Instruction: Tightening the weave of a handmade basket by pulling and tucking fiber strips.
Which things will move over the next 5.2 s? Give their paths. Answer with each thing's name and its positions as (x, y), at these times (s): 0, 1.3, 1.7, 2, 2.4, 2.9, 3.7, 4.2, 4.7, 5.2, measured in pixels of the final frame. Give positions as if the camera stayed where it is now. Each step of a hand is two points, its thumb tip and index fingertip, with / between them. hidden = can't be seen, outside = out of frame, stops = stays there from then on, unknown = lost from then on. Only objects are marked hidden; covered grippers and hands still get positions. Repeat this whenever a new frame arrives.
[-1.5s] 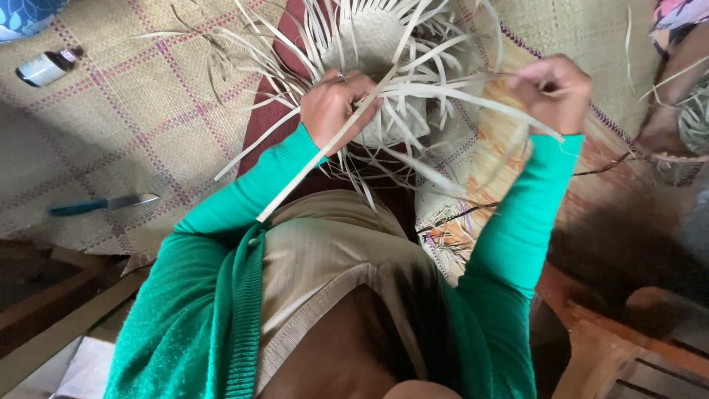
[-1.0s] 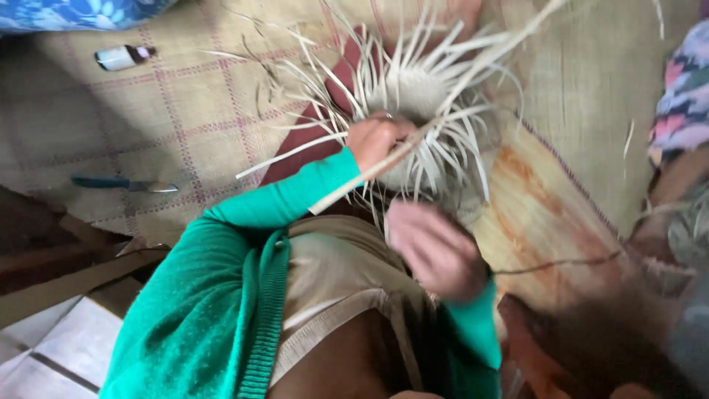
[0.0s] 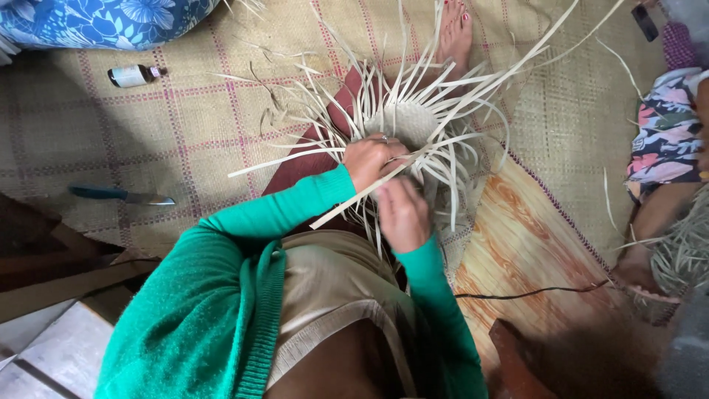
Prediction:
partly woven fiber basket: (410, 150) (397, 165) (407, 155) (401, 156) (406, 155) (405, 155) (404, 152) (404, 155) (412, 154) (405, 157)
left hand: (403, 160)/(401, 160) (296, 124)/(303, 122) (371, 160)/(376, 148) (380, 150)/(381, 152) (386, 168)/(384, 153) (392, 160)/(380, 159) (389, 167)/(375, 168) (388, 171)/(375, 179) (384, 183)/(386, 186) (382, 174)/(384, 176)
right hand: (379, 190)/(376, 186) (363, 205)/(364, 191) (354, 203)/(353, 196) (391, 185)/(391, 181) (402, 165)/(412, 153) (403, 164)/(411, 156) (403, 162)/(407, 157) (399, 178)/(398, 171) (405, 172)/(401, 162) (383, 196)/(385, 189)

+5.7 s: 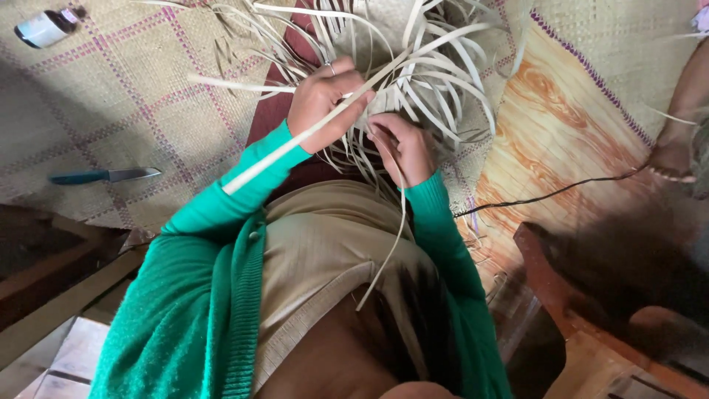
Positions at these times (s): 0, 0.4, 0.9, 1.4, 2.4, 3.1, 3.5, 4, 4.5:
left hand: (365, 98)/(363, 95) (360, 103)/(365, 98) (367, 102)/(363, 100) (367, 95)/(368, 94) (368, 96)/(364, 94) (372, 88)/(364, 89) (374, 93)/(375, 78) (377, 94)/(372, 93) (372, 93)/(368, 88)
right hand: (373, 136)/(370, 122) (380, 122)/(376, 116) (402, 80)/(392, 62) (391, 84)/(387, 73) (360, 139)/(362, 128) (391, 106)/(386, 97) (404, 82)/(394, 65) (400, 83)/(405, 63) (369, 130)/(372, 124)

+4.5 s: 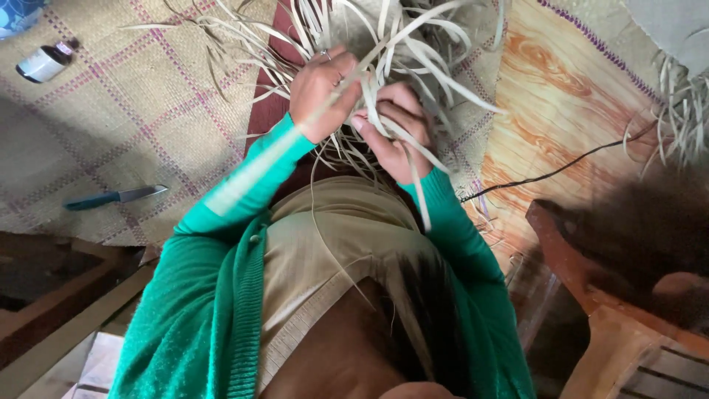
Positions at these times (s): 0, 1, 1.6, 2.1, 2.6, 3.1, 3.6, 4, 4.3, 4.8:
partly woven fiber basket: (372, 62) (375, 62) (376, 54) (372, 56) (378, 55) (381, 54) (386, 54) (395, 55) (383, 58) (393, 57)
left hand: (359, 82)/(353, 77) (376, 84)/(368, 55) (362, 58)/(356, 69) (370, 62)/(364, 63) (381, 68)/(376, 71) (394, 77)/(384, 64) (382, 77)/(387, 43) (380, 80)/(374, 71) (377, 71)/(374, 56) (384, 69)/(386, 62)
right hand: (357, 121)/(359, 114) (390, 77)/(382, 68) (468, 59)/outside (364, 163)/(369, 152) (388, 84)/(395, 61) (406, 64)/(406, 66) outside outside (507, 43)/(508, 29) (420, 155)/(400, 141)

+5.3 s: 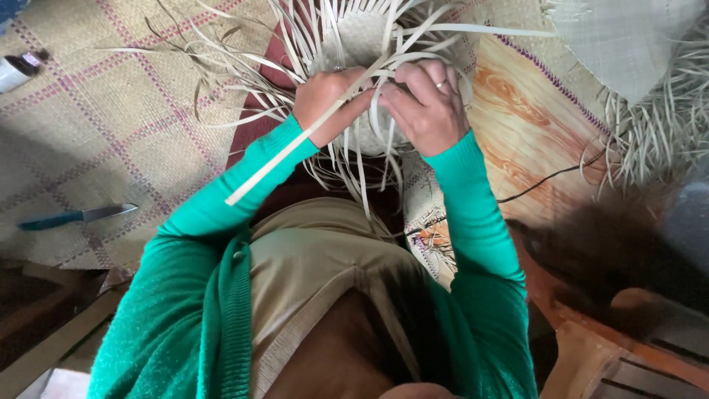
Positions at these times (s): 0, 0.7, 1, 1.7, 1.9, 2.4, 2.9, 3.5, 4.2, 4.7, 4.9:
partly woven fiber basket: (372, 80) (369, 81) (368, 82) (364, 82) (362, 82) stops
left hand: (371, 96)/(367, 89) (364, 98)/(359, 92) (360, 97)/(357, 85) (362, 94)/(354, 85) (365, 98)/(361, 79) (362, 104)/(357, 96) (339, 104)/(336, 97) (215, 74)/(245, 104) (315, 83)/(309, 69) (318, 107)/(313, 80) (314, 95)/(309, 90)
right hand: (381, 97)/(380, 85) (390, 96)/(383, 82) (436, 50)/(421, 52) (443, 111)/(452, 121) (386, 122)/(392, 105) (318, 152)/(300, 134) (351, 117)/(348, 100) (364, 76)/(362, 67) (356, 86)/(359, 70) stops

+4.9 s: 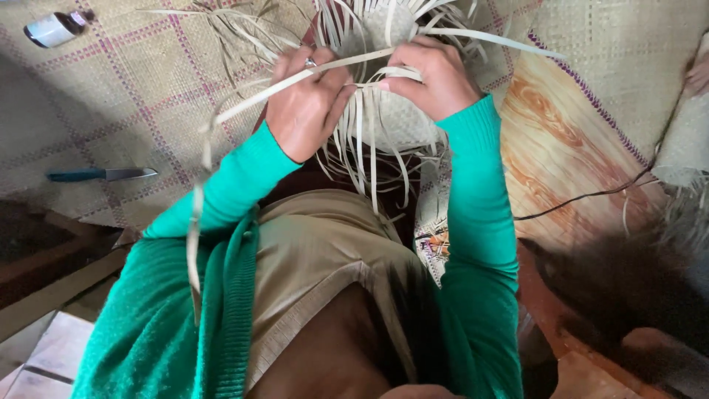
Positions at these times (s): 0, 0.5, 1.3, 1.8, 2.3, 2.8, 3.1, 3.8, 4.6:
left hand: (347, 85)/(343, 79) (339, 85)/(337, 90) (342, 101)/(345, 100) (347, 106)/(348, 110) (351, 112)/(354, 109) (346, 108)/(346, 109) (349, 110)/(348, 112) (362, 109)/(364, 101) (359, 107)/(361, 106)
right hand: (389, 87)/(395, 68) (399, 97)/(392, 65) (359, 142)/(361, 122) (379, 111)/(371, 100) (369, 95)/(368, 89) (357, 134)/(351, 129) (357, 136)/(351, 126) (390, 113)/(379, 102) (379, 104)/(380, 87)

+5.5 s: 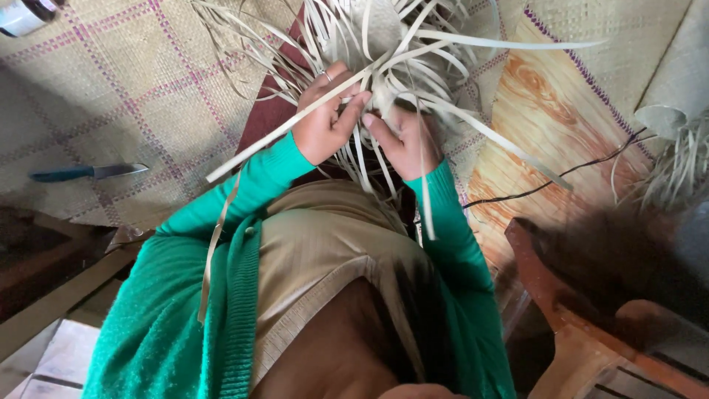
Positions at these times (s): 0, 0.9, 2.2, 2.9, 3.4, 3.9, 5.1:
left hand: (363, 99)/(364, 88) (364, 97)/(370, 79) (363, 99)/(360, 93) (367, 104)/(370, 80) (373, 93)/(373, 77) (369, 77)/(369, 72) (333, 105)/(323, 103)
right hand: (373, 122)/(371, 114) (389, 88)/(384, 76) (387, 117)/(388, 108) (396, 86)/(390, 73) (505, 61)/(557, 28) (409, 204)/(399, 191) (309, 156)/(306, 132)

